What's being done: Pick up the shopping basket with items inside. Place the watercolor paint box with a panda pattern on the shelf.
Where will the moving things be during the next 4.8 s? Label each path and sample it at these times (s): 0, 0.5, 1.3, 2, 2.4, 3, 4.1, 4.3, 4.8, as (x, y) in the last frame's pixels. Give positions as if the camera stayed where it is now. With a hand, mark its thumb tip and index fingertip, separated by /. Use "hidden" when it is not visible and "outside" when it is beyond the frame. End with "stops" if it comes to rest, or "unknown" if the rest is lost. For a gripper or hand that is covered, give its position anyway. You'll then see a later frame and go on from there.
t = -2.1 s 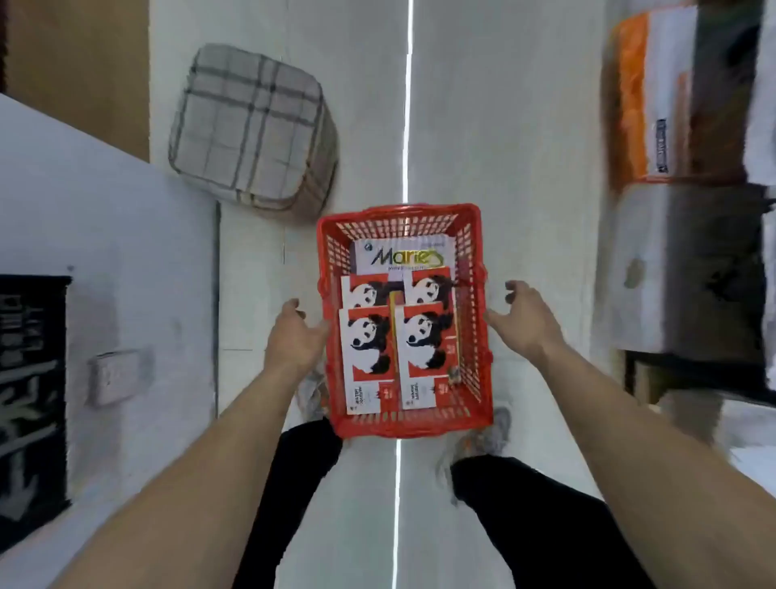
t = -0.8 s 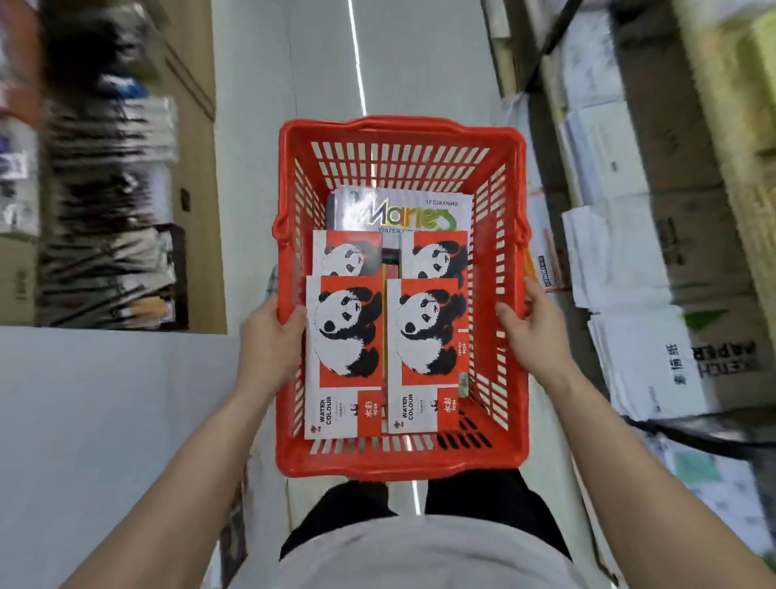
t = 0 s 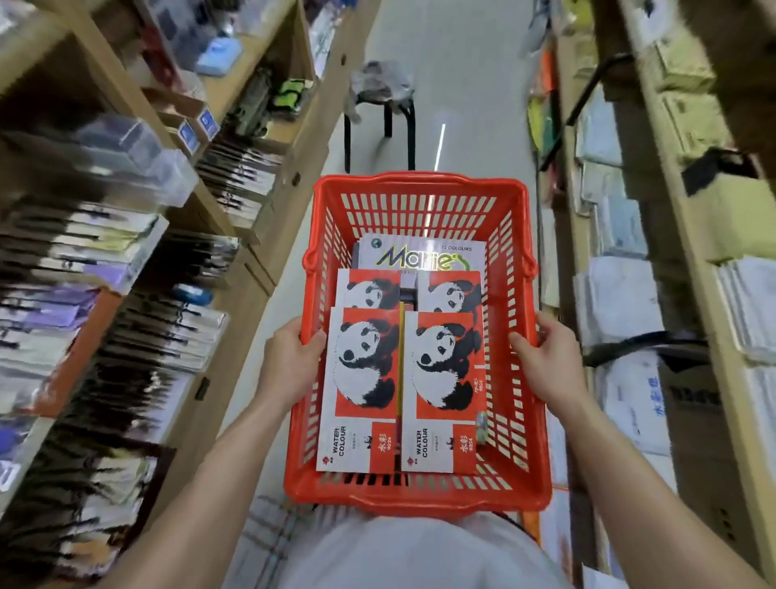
red plastic shopping basket: (420, 342) (426, 147) (398, 10) (389, 45) stops
stack of panda watercolor boxes: (363, 374) (388, 143) outside (367, 29) (366, 25) (368, 13) (368, 45) (369, 43) (369, 28)
stack of panda watercolor boxes: (444, 374) (445, 147) outside (394, 30) (393, 29) (397, 44) (394, 53) (395, 56) (399, 46)
stack of Marie's watercolor boxes: (421, 259) (425, 104) outside (388, 35) stops
left hand: (325, 324)/(325, 332) (357, 123)/(362, 123) outside (352, 29)/(354, 26) (355, 22)/(348, 18) (363, 10)/(360, 4) (374, 38)/(369, 42) (372, 34)/(372, 38) (367, 23)/(365, 21)
right hand: (514, 333)/(512, 318) (490, 121)/(490, 117) outside (419, 24)/(417, 23) (395, 25)/(405, 25) (391, 32)/(408, 44) (390, 37)/(404, 45) (391, 38)/(406, 48) (397, 25)/(409, 36)

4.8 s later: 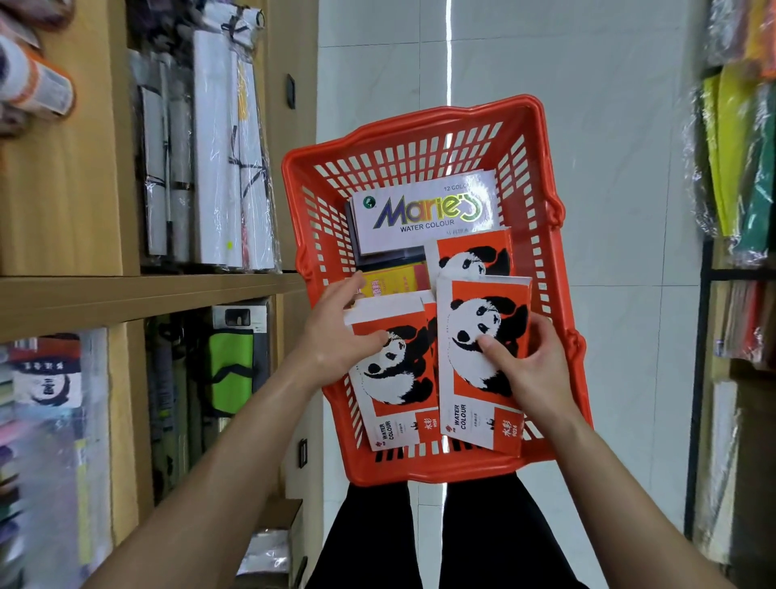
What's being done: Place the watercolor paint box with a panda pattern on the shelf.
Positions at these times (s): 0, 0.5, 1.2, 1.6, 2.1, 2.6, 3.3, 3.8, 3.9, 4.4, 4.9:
stack of panda watercolor boxes: (394, 370) (407, 368) (420, 369) (423, 383) hidden hidden hidden hidden hidden hidden hidden
stack of panda watercolor boxes: (481, 346) (486, 344) (486, 336) (512, 338) (299, 363) hidden hidden hidden hidden hidden hidden
left hand: (381, 335)/(362, 276) (405, 329)/(387, 299) (432, 371)/(375, 324) (435, 374)/(387, 316) unknown
right hand: (479, 338)/(510, 313) (476, 332)/(515, 310) (470, 334)/(506, 300) (501, 336)/(530, 292) (140, 540)/(159, 326) unknown

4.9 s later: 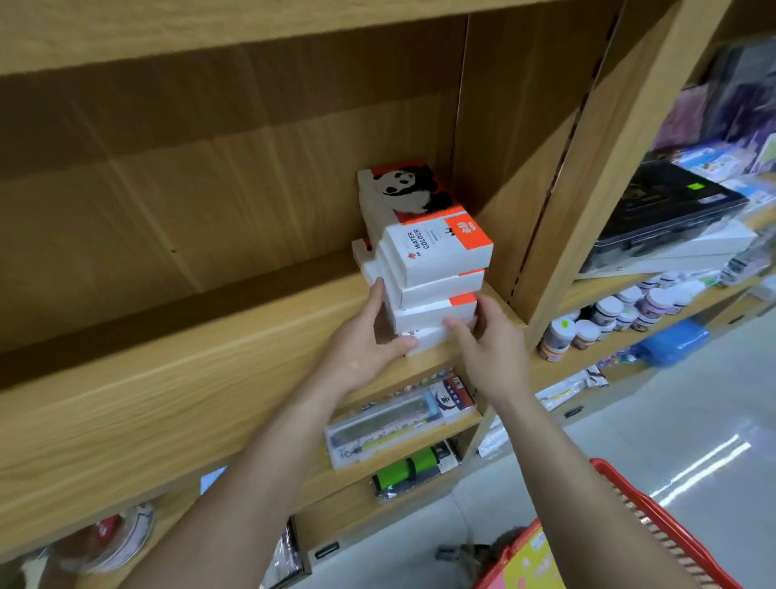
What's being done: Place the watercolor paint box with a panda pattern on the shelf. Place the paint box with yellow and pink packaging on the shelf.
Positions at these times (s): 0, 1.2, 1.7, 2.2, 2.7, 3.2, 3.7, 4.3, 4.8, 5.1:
stack of panda watercolor boxes: (424, 310) (441, 279) stops
stack of yellow and pink paint boxes: (531, 566) (531, 566) (531, 566) outside outside outside outside outside stops
left hand: (415, 339)/(379, 271) (462, 402)/(471, 391) (540, 565)/(539, 526) (539, 534)/(540, 504) (538, 530)/(556, 518) (539, 528)/(554, 519) (537, 529)/(535, 520) (537, 531)/(542, 533) (540, 532)/(550, 532) (544, 531)/(550, 531)
right hand: (449, 315)/(456, 298) (505, 379)/(519, 352) outside (567, 562)/(583, 566) (556, 565)/(568, 577) (551, 572)/(564, 560) (565, 585)/(573, 578) (563, 577)/(574, 579) (552, 573)/(558, 570) (557, 581)/(562, 562)

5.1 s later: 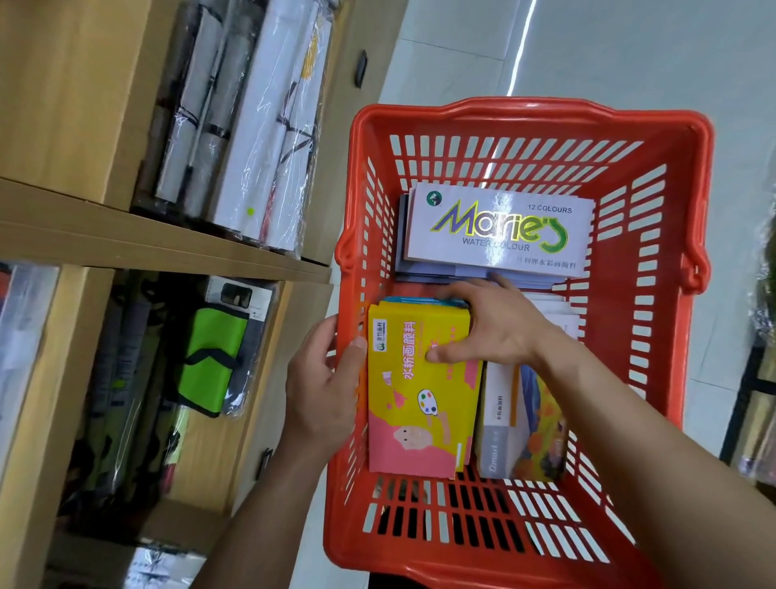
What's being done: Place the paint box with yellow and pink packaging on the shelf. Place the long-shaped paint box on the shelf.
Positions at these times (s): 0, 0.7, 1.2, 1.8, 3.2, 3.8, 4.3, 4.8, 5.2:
stack of yellow and pink paint boxes: (421, 387) (423, 400) (480, 417) (590, 499) hidden hidden hidden hidden hidden
left hand: (359, 335)/(369, 320) (348, 336)/(364, 329) (342, 335)/(349, 317) unknown
right hand: (428, 355)/(432, 297) (425, 392)/(473, 312) (514, 404)/(561, 333) unknown

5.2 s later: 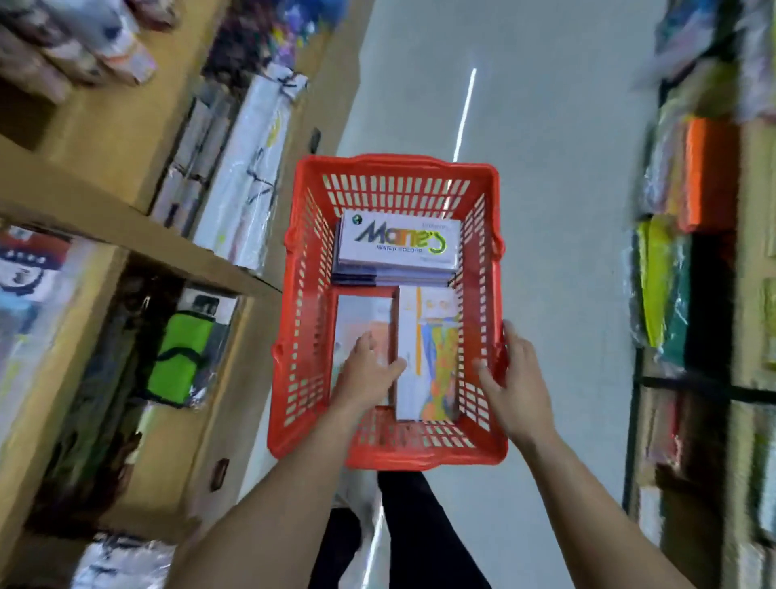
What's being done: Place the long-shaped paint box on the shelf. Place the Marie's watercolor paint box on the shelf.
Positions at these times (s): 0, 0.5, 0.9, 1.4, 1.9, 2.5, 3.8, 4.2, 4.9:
stack of long white multicolored paint boxes: (427, 352) (431, 349) (431, 351) (304, 366) hidden hidden hidden hidden hidden
left hand: (404, 362)/(371, 336) (429, 360)/(403, 334) (433, 359)/(408, 315) (319, 370)/(316, 320) unknown
right hand: (477, 366)/(504, 326) (472, 362)/(502, 321) (470, 360)/(501, 322) (368, 355)/(373, 298) unknown

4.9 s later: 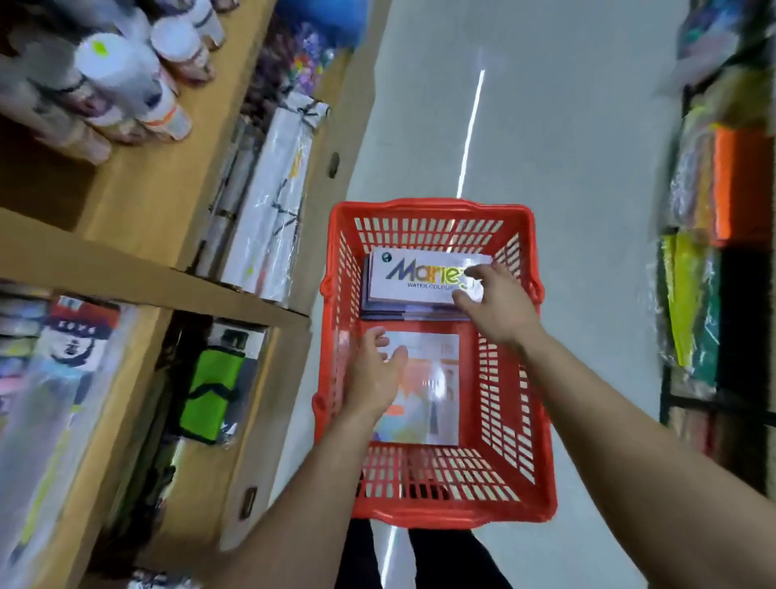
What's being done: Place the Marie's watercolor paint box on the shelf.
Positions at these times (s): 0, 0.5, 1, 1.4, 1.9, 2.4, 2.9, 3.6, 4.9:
stack of Marie's watercolor boxes: (424, 281) (419, 278) (421, 283) (418, 295) (420, 299) (421, 306) (420, 305) (420, 310) (428, 349)
left hand: (401, 346)/(384, 330) (402, 331)/(385, 319) (405, 336)/(387, 323) (411, 321)/(390, 312) (421, 317)/(388, 309) (420, 328)/(384, 312) (424, 322)/(385, 308) (418, 326)/(385, 311) (430, 355)/(422, 342)
right hand: (457, 295)/(468, 279) (437, 267)/(457, 262) (429, 268)/(456, 268) (421, 275)/(449, 272) (419, 278)/(448, 266) (418, 285)/(441, 277) (415, 282)/(433, 282) (408, 296)/(429, 289) (426, 345)/(443, 317)

